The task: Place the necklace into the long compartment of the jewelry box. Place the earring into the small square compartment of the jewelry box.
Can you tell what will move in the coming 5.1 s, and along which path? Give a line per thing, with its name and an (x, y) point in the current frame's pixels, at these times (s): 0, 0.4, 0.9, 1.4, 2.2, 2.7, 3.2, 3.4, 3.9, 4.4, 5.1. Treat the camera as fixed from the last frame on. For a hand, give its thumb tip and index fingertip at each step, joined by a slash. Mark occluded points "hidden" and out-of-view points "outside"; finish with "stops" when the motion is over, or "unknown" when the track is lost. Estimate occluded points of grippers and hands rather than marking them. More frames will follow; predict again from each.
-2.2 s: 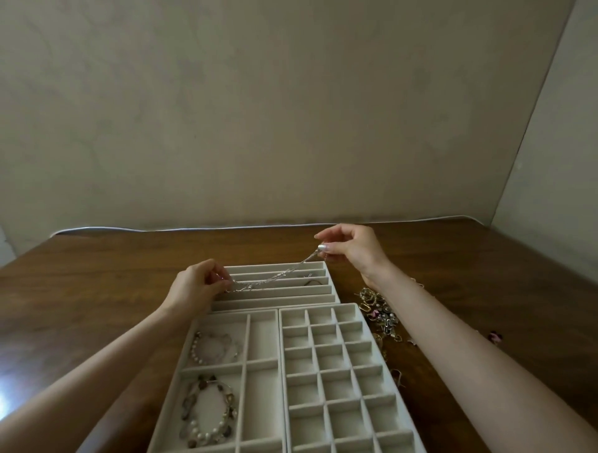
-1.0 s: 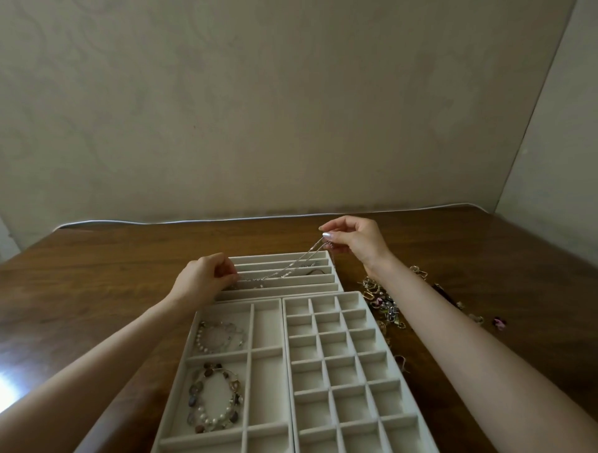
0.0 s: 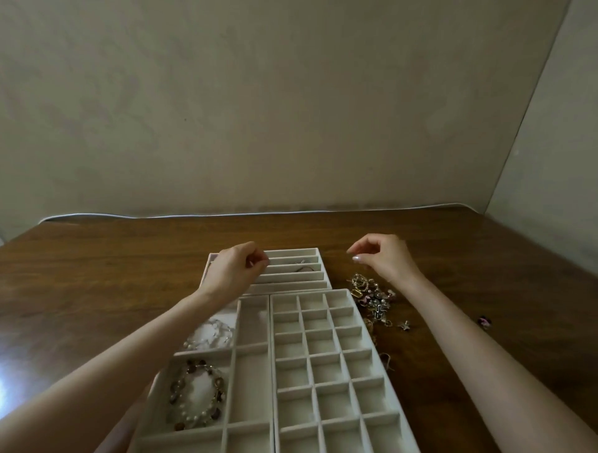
pearl cluster brooch: (359, 278) (359, 278) (364, 272) (358, 251) (288, 289) (249, 313) (254, 322) (256, 322) (257, 328) stops
gold brooch with oval white stone: (368, 325) (368, 325) (368, 325) (368, 325) (368, 325) (368, 325) (368, 325) (368, 325) (368, 325) (372, 332) (329, 297)
left hand: (265, 262)/(266, 264) (318, 263)/(318, 264) (342, 261)/(344, 260) (339, 242)/(343, 248) (301, 283)/(297, 285) (254, 309)/(255, 295) (256, 313)/(262, 300) (260, 309)/(259, 299) (296, 275)/(287, 269) (343, 282)/(339, 280) (322, 311)/(320, 300)
right hand: (355, 258)/(349, 253) (376, 267)/(370, 264) (373, 272)/(374, 269) (365, 257)/(369, 253) (335, 271)/(331, 268) (359, 254)/(352, 251) (363, 250)/(356, 247) (366, 248)/(359, 246) (369, 289)/(366, 286) (366, 329)/(364, 315) (352, 266)/(348, 265)

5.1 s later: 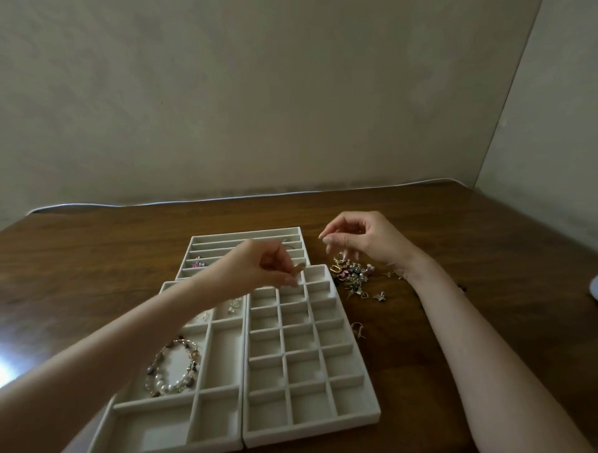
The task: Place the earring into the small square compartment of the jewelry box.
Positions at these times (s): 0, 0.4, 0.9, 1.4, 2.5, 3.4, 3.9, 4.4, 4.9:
gold brooch with oval white stone: (298, 269) (224, 338) (218, 359) stops
blue flower brooch: hidden hidden hidden (465, 334) (398, 328) (273, 315) (219, 425) stops
white and gold winged brooch: hidden hidden hidden (382, 346) (382, 346) (382, 346) (382, 346) (382, 346) (389, 331)
left hand: (296, 284)/(293, 273) (223, 339)/(233, 336) (297, 282)/(300, 280) (397, 285)/(397, 276) (401, 331)/(409, 312) (289, 325)/(275, 315) (227, 424)/(219, 416) (272, 347)/(262, 344) (400, 332)/(387, 304)
right hand: (325, 240)/(322, 239) (341, 230)/(341, 233) (344, 228)/(343, 231) (431, 266)/(428, 265) (433, 313)/(421, 308) (304, 306)/(304, 302) (328, 304)/(325, 305) (371, 298)/(368, 299) (468, 345)/(466, 321)

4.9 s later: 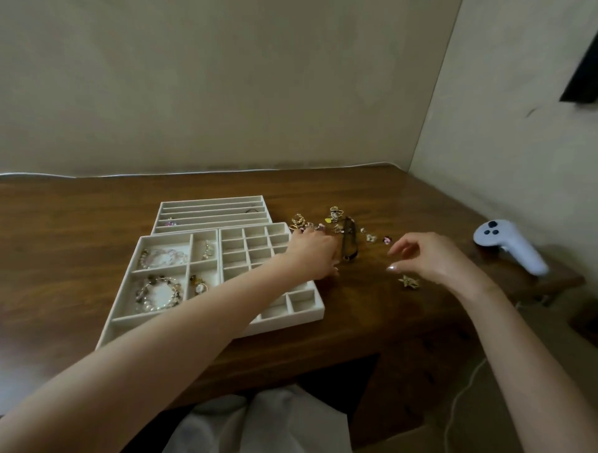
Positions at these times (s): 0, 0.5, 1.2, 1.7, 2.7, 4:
white and gold winged brooch: (334, 268) (279, 244) (167, 324) (160, 333) hidden (163, 332)
gold branch-shaped brooch: (408, 282) (360, 270) (323, 266) (323, 266) (305, 247) (126, 336)
left hand: (341, 267)/(332, 249) (291, 252)/(284, 238) (170, 336)/(169, 310) (171, 326)/(168, 324) (305, 249)/(308, 236) (153, 317)/(133, 310)
right hand: (387, 269)/(386, 254) (352, 279)/(349, 263) (286, 228)/(282, 228) (301, 230)/(298, 230) (308, 254)/(306, 251) (244, 261)/(241, 264)

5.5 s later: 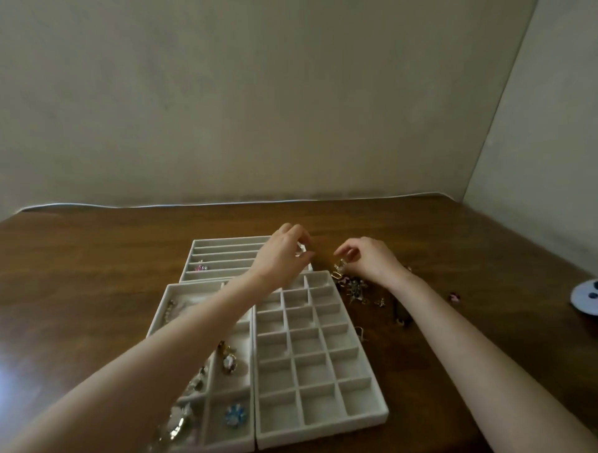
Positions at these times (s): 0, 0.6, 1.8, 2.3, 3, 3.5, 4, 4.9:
ornate gold earring: (302, 248) (304, 253) (271, 287) (267, 290) stops
ornate gold earring: (340, 264) (309, 254) (301, 267) (290, 264) (274, 290) stops
gold oval hoop earring: (336, 276) (336, 276) (336, 276) (336, 276) (336, 276) (334, 276) (304, 263) (295, 288)
left hand: (314, 250)/(311, 242) (307, 267)/(305, 253) (267, 274)/(275, 277) (254, 251)/(267, 262) (262, 253)/(276, 258) (266, 257)/(280, 263) (266, 258)/(280, 264) (275, 273)/(297, 281)
right hand: (339, 268)/(333, 256) (310, 259)/(307, 245) (301, 266)/(298, 256) (291, 264)/(286, 254) (351, 259)/(345, 254) (330, 274)/(332, 272) (303, 259)/(306, 264) (352, 238)/(352, 237)

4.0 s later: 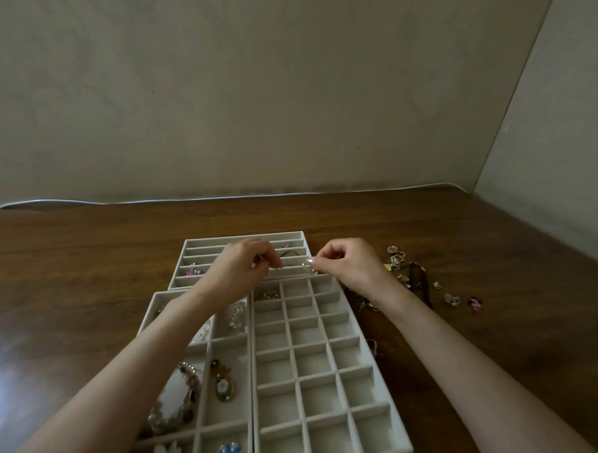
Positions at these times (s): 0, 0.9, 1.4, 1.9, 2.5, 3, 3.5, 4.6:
gold oval hoop earring: (308, 265) (298, 294) stops
gold oval hoop earring: (350, 287) (350, 287) (350, 287) (350, 287) (350, 287) (349, 287) (306, 277) (299, 292)
left hand: (266, 260)/(281, 266) (275, 277)/(301, 285) (278, 283)/(297, 291) (296, 279)/(307, 279) (298, 277)/(306, 280) (291, 272)/(303, 272) (275, 259)/(294, 258) (290, 266)/(306, 261)
right hand: (307, 260)/(311, 266) (360, 236)/(361, 235) (361, 235)/(362, 234) (385, 236)/(384, 233) (358, 282)/(360, 281) (348, 289)/(346, 279) (304, 272)/(305, 267) (406, 253)/(399, 247)

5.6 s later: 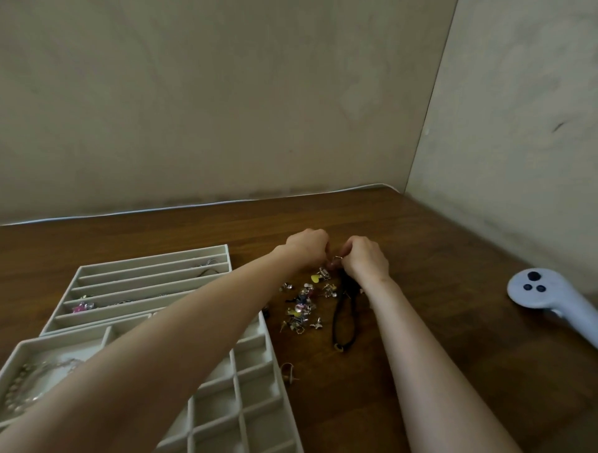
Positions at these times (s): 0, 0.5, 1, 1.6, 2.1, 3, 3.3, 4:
thin hoop earring: (328, 259) (243, 283) (227, 312) (232, 314) stops
thin hoop earring: (339, 258) (303, 259) (270, 268) (239, 312) stops
round black-and-white earring: hidden hidden hidden hidden (324, 254) (318, 259) (246, 266) (228, 288)
left hand: (329, 260)/(325, 257) (255, 276)/(247, 273) (248, 290)/(238, 290) (219, 298)/(231, 302) (215, 312)/(243, 312) (216, 294)/(232, 288) (223, 287)/(222, 278) (226, 284)/(223, 278)
right hand: (337, 258)/(342, 250) (300, 251)/(304, 251) (270, 258)/(271, 258) (255, 268)/(253, 267) (312, 242)/(311, 242) (314, 257)/(316, 257) (247, 268)/(244, 266) (224, 291)/(225, 289)

